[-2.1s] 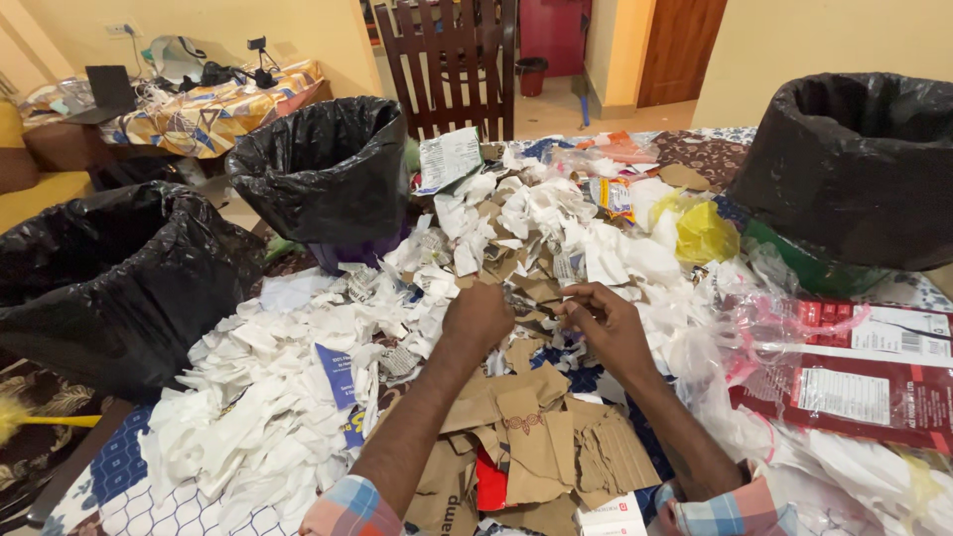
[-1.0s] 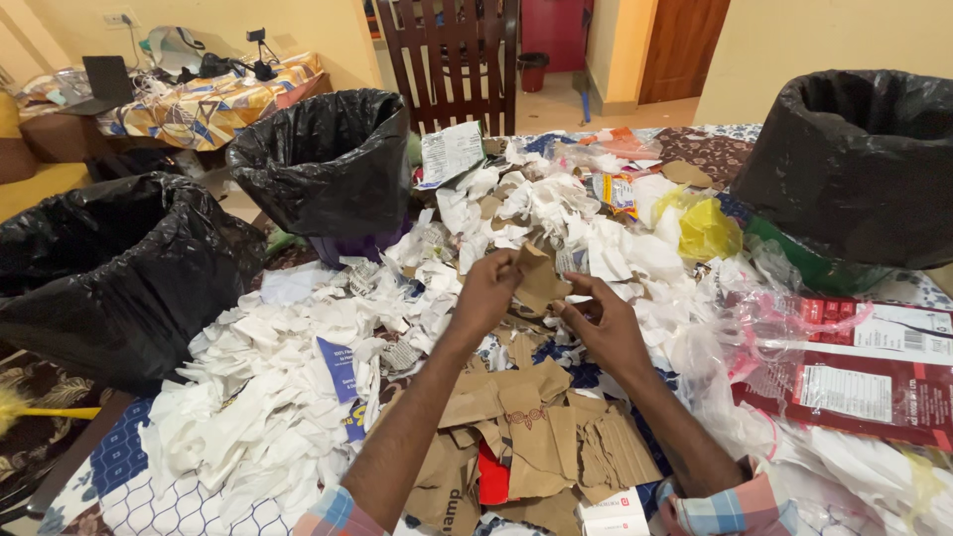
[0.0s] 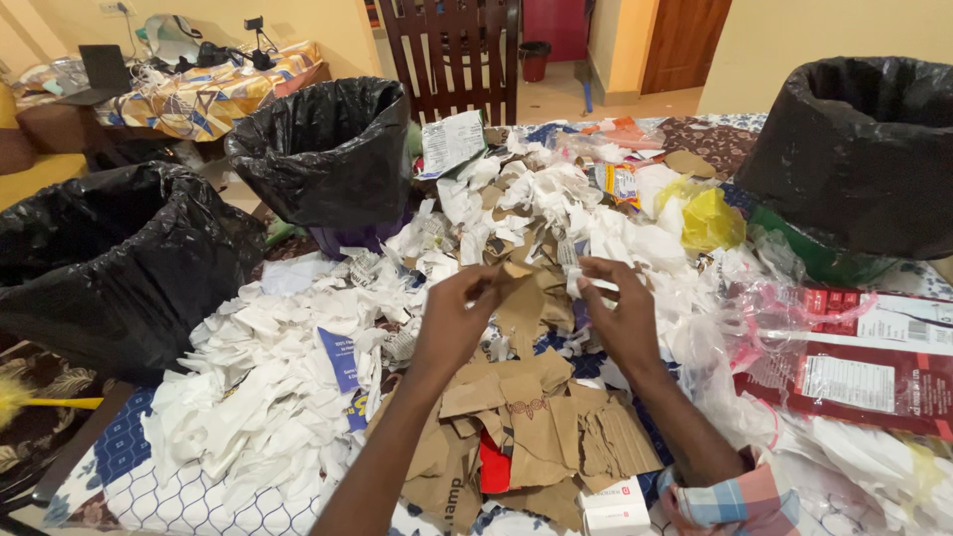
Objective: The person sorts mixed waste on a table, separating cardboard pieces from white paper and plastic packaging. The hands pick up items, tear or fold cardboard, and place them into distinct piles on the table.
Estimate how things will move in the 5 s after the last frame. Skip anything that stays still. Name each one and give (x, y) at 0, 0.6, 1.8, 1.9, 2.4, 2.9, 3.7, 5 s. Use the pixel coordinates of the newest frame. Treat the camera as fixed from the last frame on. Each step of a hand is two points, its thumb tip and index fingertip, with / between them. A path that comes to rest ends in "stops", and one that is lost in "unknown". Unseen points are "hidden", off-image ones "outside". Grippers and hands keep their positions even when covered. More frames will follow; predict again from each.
plain brown cardboard piece: (520, 307) (474, 423) stops
small brown cardboard scrap: hidden (548, 313) (582, 281) (579, 279) (548, 289) (498, 333) (415, 397) hidden
cardboard piece with black picture print: hidden hidden hidden hidden hidden hidden (514, 307) (547, 302)
left hand: (499, 289)/(509, 271) (460, 413)/(446, 379) (492, 393)/(485, 370) (497, 385)/(489, 363) (519, 330)/(506, 289) (480, 338)/(480, 322) (421, 427)/(415, 411) (495, 336)/(477, 301)
right hand: (581, 285)/(585, 264) (555, 321)/(553, 298) (590, 294)/(591, 249) (590, 292)/(589, 258) (567, 301)/(564, 281) (574, 288)/(566, 278) (517, 347)/(515, 328) (565, 301)/(557, 289)

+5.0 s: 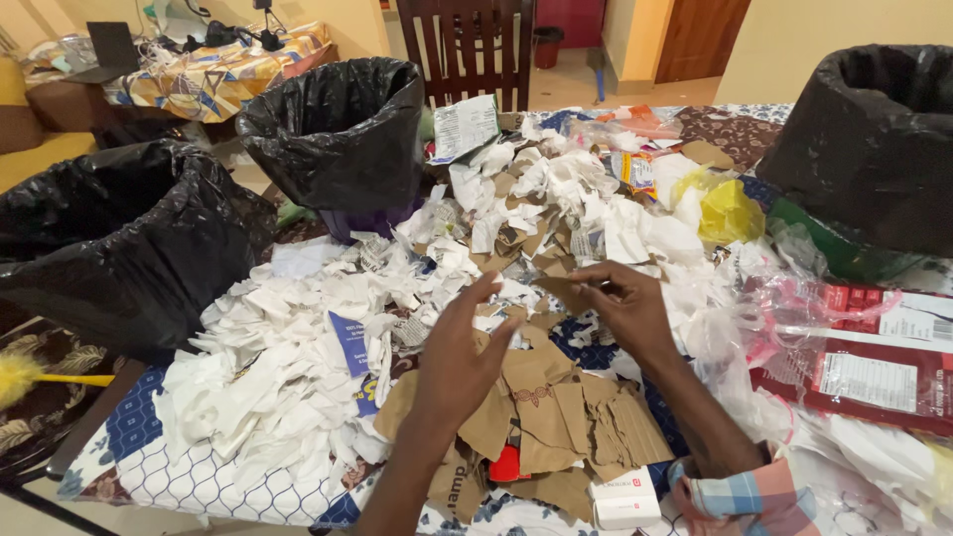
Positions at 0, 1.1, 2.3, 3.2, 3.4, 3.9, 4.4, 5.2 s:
cardboard piece with black picture print: (563, 290) (500, 406) (491, 408) stops
narrow brown cardboard strip: hidden hidden (557, 265) (553, 267) (543, 284) (470, 353) (434, 379) hidden
left hand: (513, 323)/(495, 286) (448, 444)/(479, 402) (483, 441)/(485, 419) (495, 329)/(485, 307) (533, 292)/(528, 272) (459, 371)/(460, 350) (431, 433)/(449, 389) (440, 429)/(450, 398)
right hand: (581, 290)/(574, 277) (596, 281)/(587, 265) (573, 275)/(575, 271) (575, 282)/(574, 266) (566, 295)/(564, 272) (589, 274)/(588, 260) (584, 272)/(580, 259) (523, 245)/(524, 234)

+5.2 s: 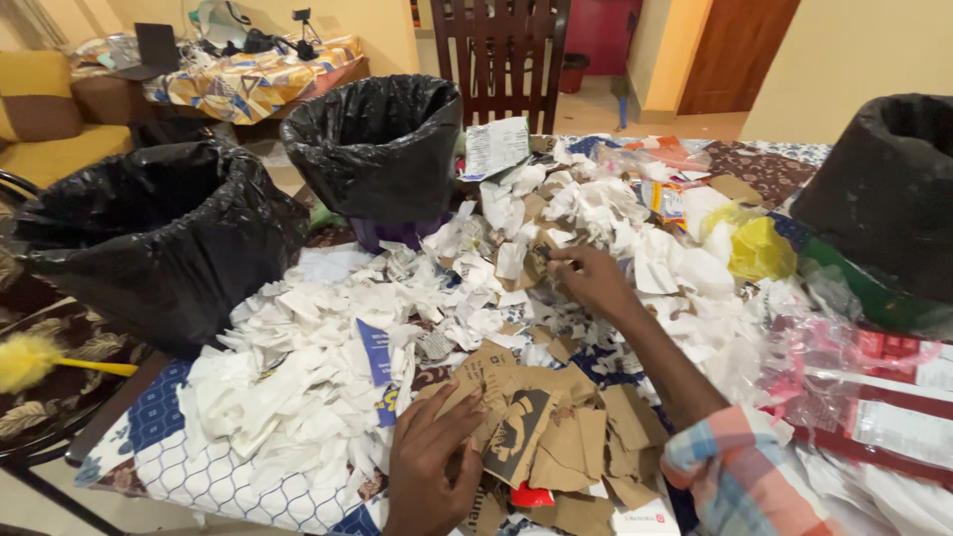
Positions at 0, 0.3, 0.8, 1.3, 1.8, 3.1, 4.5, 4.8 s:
small cardboard scrap with black mark: (539, 258) (580, 260) (576, 302) (551, 336) (490, 390) (482, 392) hidden hidden
torn corrugated cardboard piece: hidden hidden hidden hidden hidden (508, 270) (546, 347) (554, 366)
left hand: (468, 448)/(480, 417) (463, 440)/(474, 408) (495, 377)/(489, 347) (533, 347)/(529, 325) (457, 413)/(468, 392) (459, 431)/(467, 396) (528, 371)/(520, 329) (530, 388)/(523, 347)
right hand: (554, 267)/(554, 256) (601, 289)/(597, 271) (595, 317)/(595, 298) (581, 347)/(577, 328) (600, 323)/(599, 303) (539, 312)/(519, 284) (583, 345)/(578, 335) (604, 313)/(588, 306)

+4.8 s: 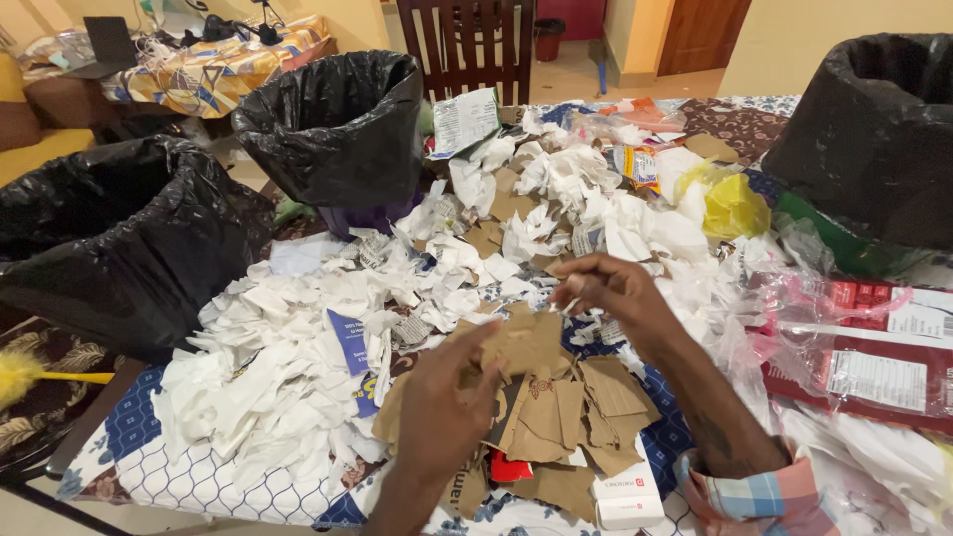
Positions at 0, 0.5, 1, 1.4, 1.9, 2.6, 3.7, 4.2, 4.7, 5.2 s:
torn corrugated cardboard piece: (527, 342) (549, 404) stops
small white paper scrap: hidden hidden hidden (468, 303) (494, 295) (529, 285) (531, 299) (534, 290) (387, 291) hidden
left hand: (502, 367)/(493, 326) (496, 387)/(474, 358) (501, 417)/(483, 388) (500, 417)/(482, 388) (499, 416)/(480, 389) (546, 311)/(523, 259) (522, 309)/(522, 296) (534, 297)/(530, 282) (394, 287)/(391, 280) (351, 320)/(357, 301)
right hand: (575, 285)/(560, 278) (577, 274)/(566, 266) (516, 329)/(501, 327) (466, 310)/(467, 292) (495, 290)/(490, 283) (545, 290)/(540, 274) (551, 306)/(549, 288) (548, 287)/(555, 252) (567, 265)/(572, 246) (572, 262)/(572, 249)

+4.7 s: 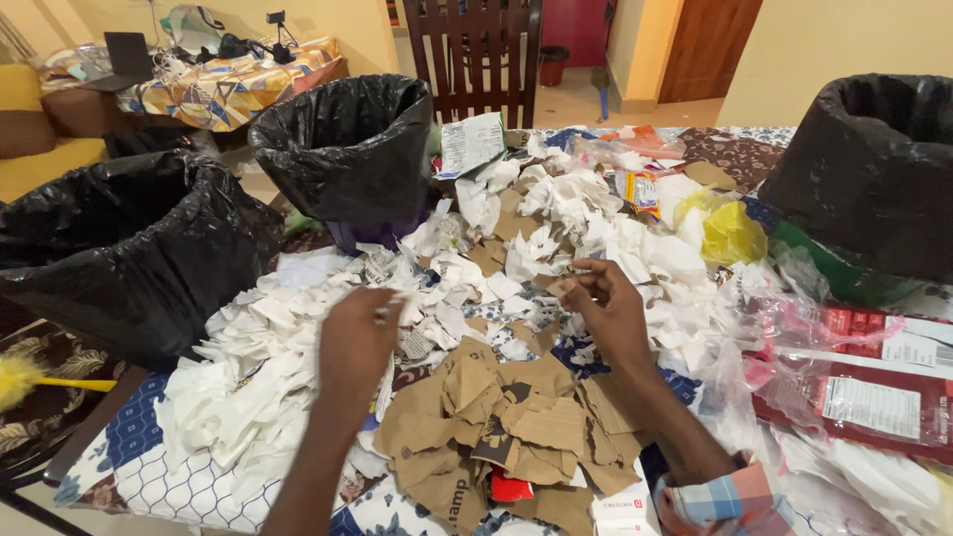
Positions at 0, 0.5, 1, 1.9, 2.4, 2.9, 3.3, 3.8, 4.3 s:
cardboard piece printed 'insta mart': hidden hidden hidden (498, 211) (506, 210) (558, 195) (525, 298) (517, 305) (518, 306)
left hand: (401, 302)/(397, 295) (357, 333)/(363, 314) (421, 404)/(418, 375) (448, 418)/(442, 379) (449, 416)/(442, 380) (445, 414)/(440, 383) (450, 416)/(443, 382) (453, 421)/(445, 384) (454, 423)/(445, 385)
right hand: (570, 286)/(576, 268) (575, 283)/(575, 270) (549, 249)/(549, 241) (484, 280)/(485, 254) (502, 261)/(514, 243) (580, 206)/(577, 198) (570, 240)/(574, 228) (529, 323)/(516, 278) (528, 326)/(521, 283)

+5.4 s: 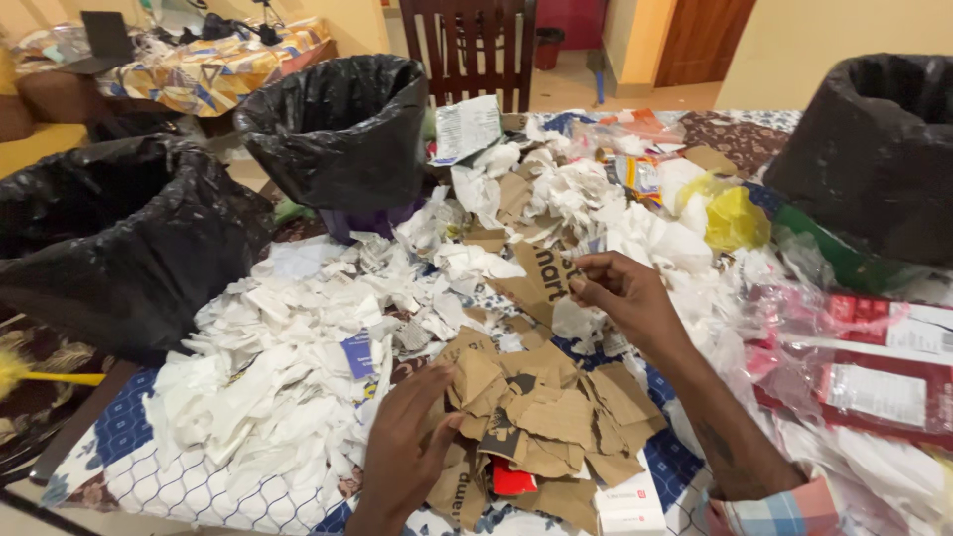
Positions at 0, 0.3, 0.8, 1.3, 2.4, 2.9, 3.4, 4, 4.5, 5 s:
cardboard piece printed 'insta mart': (542, 277) (534, 354) (556, 411) stops
angular brown cardboard piece: hidden (532, 293) (532, 293) (532, 293) (532, 293) (536, 291) (568, 266) (596, 244) (559, 308) (532, 367)
left hand: (459, 418)/(449, 378) (459, 417)/(449, 377) (459, 318)/(469, 305) (400, 294)/(402, 289) (474, 354)/(464, 337) (509, 448)/(493, 396) (529, 514)/(527, 439) (530, 524)/(531, 429) (520, 479)/(520, 414) (500, 446)/(489, 417)
right hand: (577, 284)/(572, 265) (567, 338)/(558, 331) (566, 372)/(558, 354) (571, 329)/(566, 317) (554, 325)/(554, 280) (565, 305)/(558, 300) (594, 280)/(593, 265) (612, 263)/(611, 251) (594, 322)/(590, 298) (579, 360)/(567, 346)

